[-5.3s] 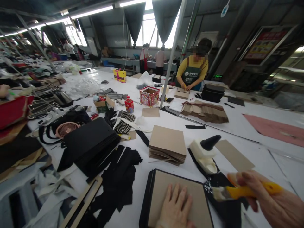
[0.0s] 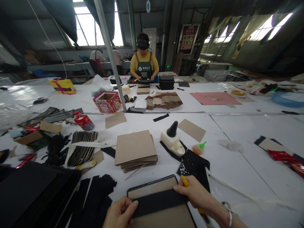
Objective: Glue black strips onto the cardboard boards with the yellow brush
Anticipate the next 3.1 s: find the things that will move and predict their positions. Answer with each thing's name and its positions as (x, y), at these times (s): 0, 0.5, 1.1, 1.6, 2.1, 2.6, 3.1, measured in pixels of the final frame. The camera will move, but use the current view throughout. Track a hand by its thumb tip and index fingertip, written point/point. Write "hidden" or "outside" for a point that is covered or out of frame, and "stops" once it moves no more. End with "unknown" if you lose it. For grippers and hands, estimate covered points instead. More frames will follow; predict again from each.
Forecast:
yellow-handled glue brush: (189, 187) (184, 181) (178, 177) (177, 178) (177, 177) (177, 181) (167, 187)
black fabric strip: (159, 201) (155, 193) (153, 192) (151, 190) (151, 191) (157, 189) (152, 191)
left hand: (137, 200)/(130, 214) (135, 192)/(129, 207) (134, 191)/(129, 204) (135, 189)/(129, 205) (132, 191)/(127, 201) (133, 202)/(144, 193) (151, 208)/(156, 198)
right hand: (173, 187)/(181, 188) (173, 181)/(179, 185) (170, 178)/(176, 183) (170, 178)/(176, 182) (170, 178)/(175, 180) (176, 178)/(173, 175) (149, 198)/(143, 183)

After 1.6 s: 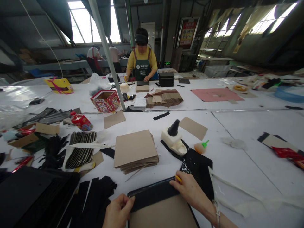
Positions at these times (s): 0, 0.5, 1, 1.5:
yellow-handled glue brush: (180, 181) (180, 179) (180, 184) (170, 191)
black fabric strip: (153, 194) (152, 195) (159, 193) (153, 195)
left hand: (135, 194)/(129, 210) (132, 196)/(128, 206) (134, 208)/(145, 198) (153, 213)/(158, 202)
right hand: (173, 180)/(179, 185) (173, 181)/(178, 182) (179, 180)/(175, 177) (151, 203)/(144, 187)

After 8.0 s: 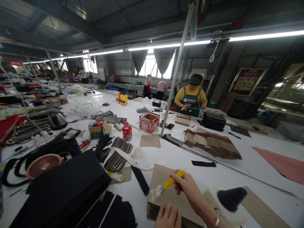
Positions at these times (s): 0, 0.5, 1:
yellow-handled glue brush: (168, 184) (172, 164) (210, 176)
right hand: (170, 172)/(171, 178) (175, 156)/(175, 161) (208, 174)/(207, 178)

